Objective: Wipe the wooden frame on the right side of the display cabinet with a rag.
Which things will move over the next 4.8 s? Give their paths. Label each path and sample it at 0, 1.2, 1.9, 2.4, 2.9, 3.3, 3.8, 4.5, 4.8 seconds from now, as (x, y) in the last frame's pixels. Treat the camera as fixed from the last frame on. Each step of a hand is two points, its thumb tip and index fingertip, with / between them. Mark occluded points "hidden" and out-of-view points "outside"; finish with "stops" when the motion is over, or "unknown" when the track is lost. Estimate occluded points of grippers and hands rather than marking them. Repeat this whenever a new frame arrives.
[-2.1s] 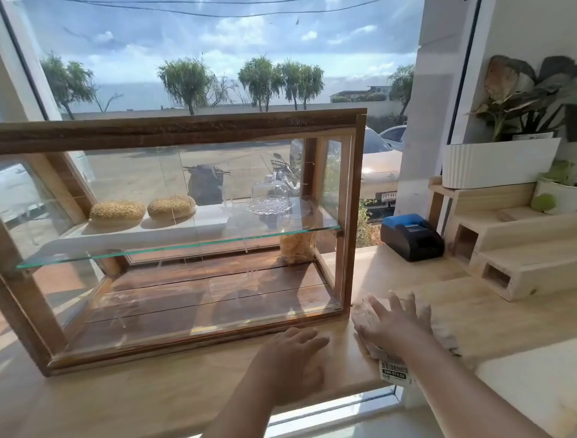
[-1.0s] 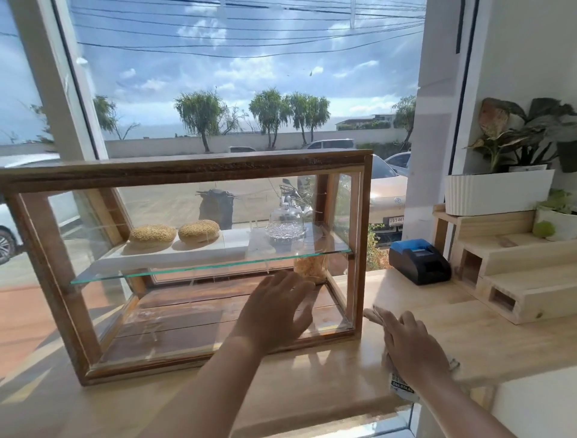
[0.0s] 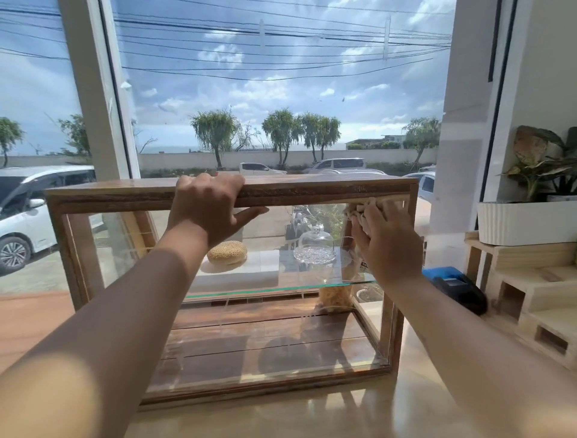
beige rag with label: (365, 226) (372, 229) (378, 219) (377, 222) (389, 239) (396, 238) (397, 228) (391, 261) (394, 229)
right hand: (357, 218)/(369, 215) (366, 220)/(371, 221) (376, 221)/(381, 219) (375, 226)/(377, 223) (385, 248)/(380, 239) (388, 242)/(391, 236) (394, 223)/(396, 219) (395, 272)/(393, 260) (395, 226)/(392, 224)

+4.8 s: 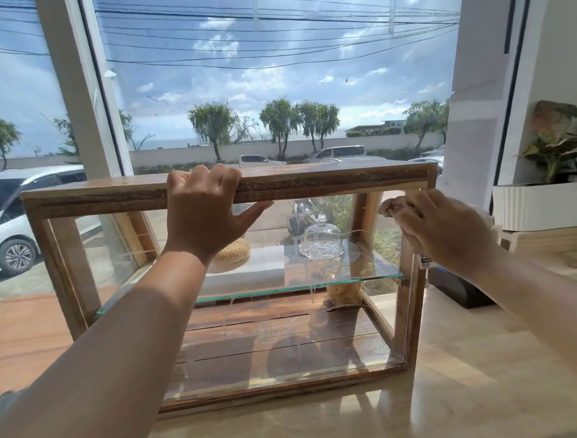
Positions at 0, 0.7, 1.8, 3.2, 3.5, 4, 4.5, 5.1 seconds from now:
beige rag with label: (410, 219) (392, 236) (374, 221) (323, 226) (321, 224) (294, 235) (294, 229) (403, 231)
left hand: (266, 196)/(227, 182) (266, 195)/(224, 182) (266, 195)/(224, 181) (267, 196)/(226, 183) (267, 196)/(225, 183) (250, 199)/(229, 177) (240, 205)/(234, 174) (256, 196)/(221, 176)
right hand: (411, 216)/(407, 214) (383, 239)/(377, 228) (368, 222)/(360, 211) (311, 226)/(304, 218) (320, 224)/(314, 216) (286, 234)/(281, 226) (289, 225)/(285, 221) (405, 215)/(416, 210)

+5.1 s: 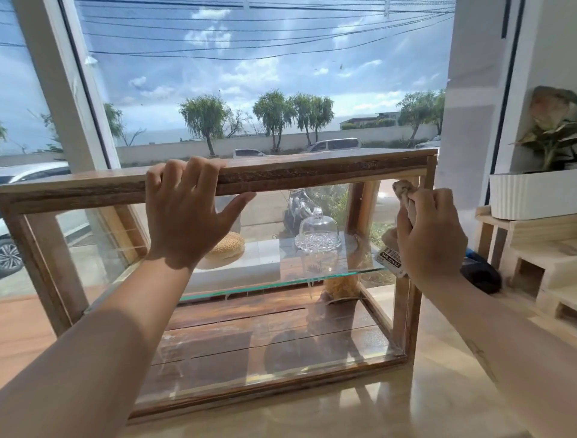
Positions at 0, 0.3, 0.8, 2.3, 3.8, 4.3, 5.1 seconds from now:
beige rag with label: (402, 221) (371, 235) (294, 234) (344, 242) (389, 209) (378, 210) (330, 213)
left hand: (248, 187)/(211, 166) (231, 189)/(211, 156) (229, 192)/(217, 158) (237, 197)/(218, 167) (239, 197)/(219, 168) (253, 200)/(231, 173) (238, 199)/(219, 168)
right hand: (404, 205)/(416, 199) (374, 217)/(388, 210) (294, 239)/(291, 217) (350, 216)/(365, 206) (386, 195)/(390, 190) (377, 204)/(381, 199) (326, 212)/(323, 206)

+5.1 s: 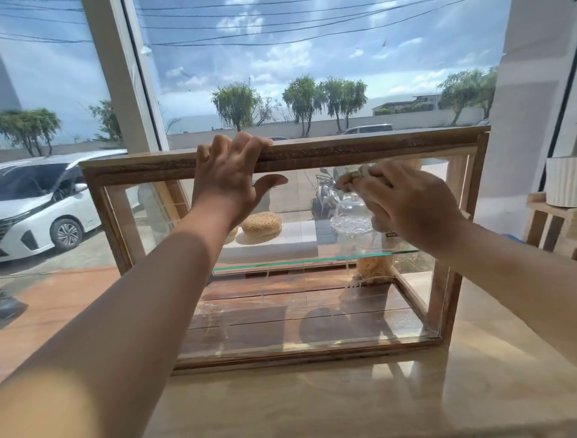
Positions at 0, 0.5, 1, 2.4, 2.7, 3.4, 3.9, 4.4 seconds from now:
beige rag with label: (371, 191) (343, 177) (320, 192) (443, 252) (399, 267) (373, 265) (406, 276) (336, 282)
right hand: (368, 191)/(365, 184) (338, 169)/(338, 171) (311, 185)/(314, 188) (443, 251)/(450, 242) (398, 251)/(405, 247) (372, 265)/(362, 257) (411, 256)/(421, 255) (333, 282)/(326, 280)

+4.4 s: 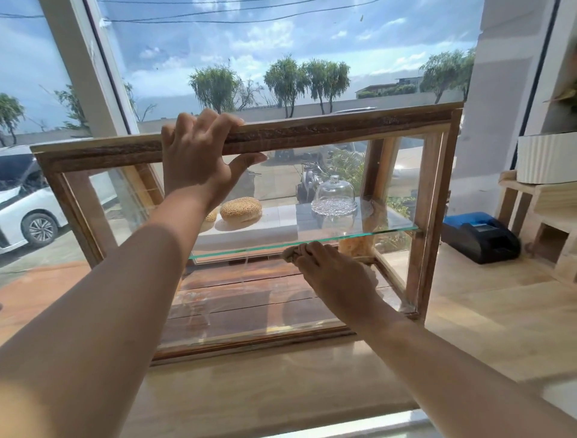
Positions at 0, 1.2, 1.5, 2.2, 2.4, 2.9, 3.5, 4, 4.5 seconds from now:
beige rag with label: (316, 264) (418, 258) (412, 286) (402, 309) (396, 256) (384, 270) (374, 169) (375, 308) (357, 180)
right hand: (313, 265)/(305, 262) (419, 267)/(418, 249) (428, 312)/(410, 286) (418, 328)/(395, 311) (406, 273)/(393, 255) (394, 283)/(384, 270) (373, 160)/(374, 153) (381, 318)/(365, 306) (356, 173)/(358, 164)

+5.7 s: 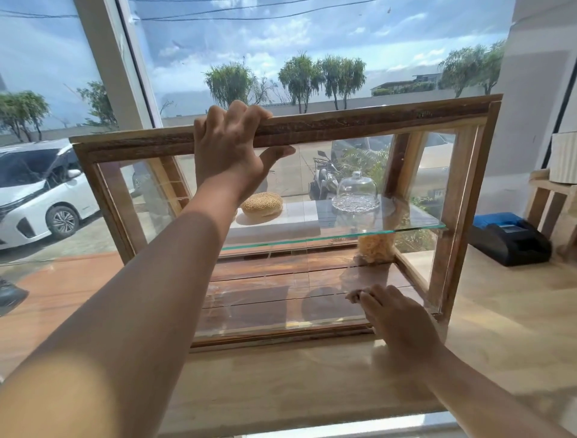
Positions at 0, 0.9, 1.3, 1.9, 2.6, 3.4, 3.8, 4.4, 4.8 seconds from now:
beige rag with label: (368, 302) (358, 311) (345, 183) (349, 302) (347, 320) (315, 252) (300, 192) (319, 308) (345, 327)
left hand: (294, 144)/(263, 126) (293, 144)/(264, 126) (294, 145)/(264, 125) (294, 144)/(263, 124) (294, 145)/(263, 125) (282, 147)/(270, 118) (282, 145)/(270, 118) (284, 145)/(271, 120) (287, 145)/(268, 120)
right hand: (370, 307)/(366, 300) (365, 324)/(351, 310) (348, 193)/(349, 174) (353, 303)/(347, 296) (348, 327)/(333, 321) (327, 261)/(308, 248) (302, 193)/(298, 184) (322, 319)/(314, 313) (359, 353)/(345, 329)

